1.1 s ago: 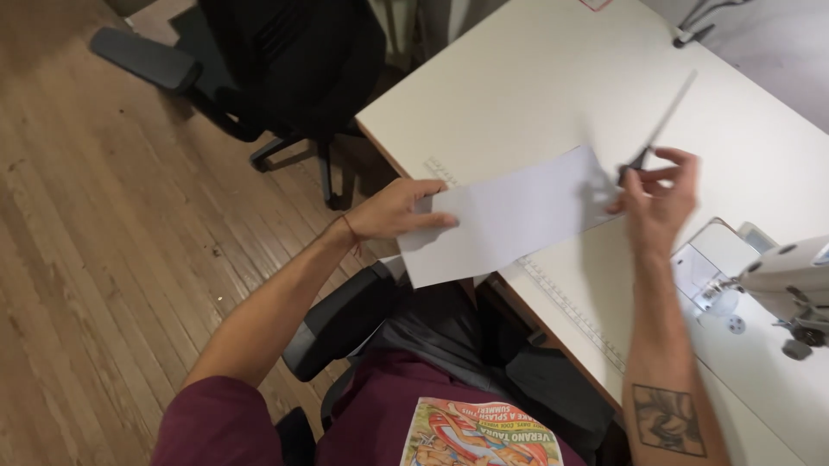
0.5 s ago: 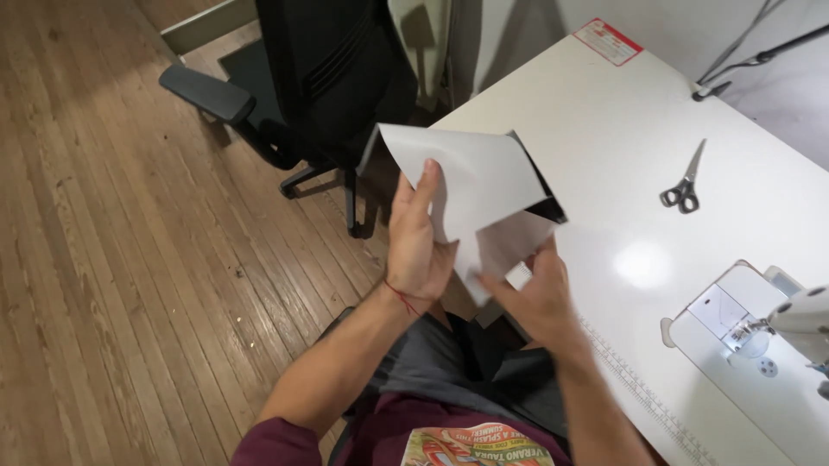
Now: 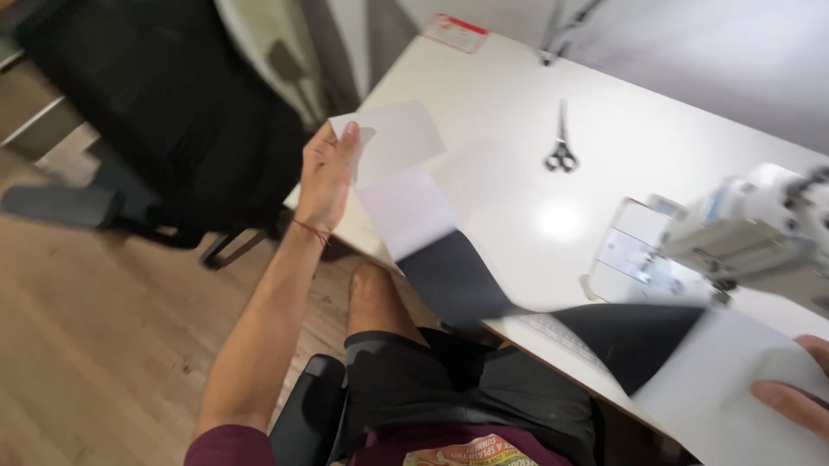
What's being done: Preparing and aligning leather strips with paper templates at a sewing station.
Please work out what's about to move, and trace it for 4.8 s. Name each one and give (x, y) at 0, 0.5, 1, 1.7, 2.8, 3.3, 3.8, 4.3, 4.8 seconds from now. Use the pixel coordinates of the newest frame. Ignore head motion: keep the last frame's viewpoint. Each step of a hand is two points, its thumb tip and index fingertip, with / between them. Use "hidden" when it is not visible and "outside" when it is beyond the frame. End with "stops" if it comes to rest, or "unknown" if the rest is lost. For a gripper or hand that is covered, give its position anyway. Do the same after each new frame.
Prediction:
black leather strip with white ends: (518, 311) (553, 281) (541, 262) (536, 257) (525, 238) (521, 239) (519, 237) (525, 233) (526, 232)
left hand: (353, 125)/(366, 124) (496, 220)/(499, 210) (617, 350)/(661, 330) (619, 354)/(664, 323) (629, 303)/(649, 242) (627, 279)/(646, 237) (626, 276)/(644, 233) stops
right hand: (748, 386)/(766, 362) (705, 374)/(727, 347) (663, 350)/(708, 312) (634, 353)/(669, 310) (623, 328)/(657, 280) (622, 324)/(660, 281) (620, 326)/(659, 285) (623, 320)/(664, 279) (626, 318)/(668, 276)

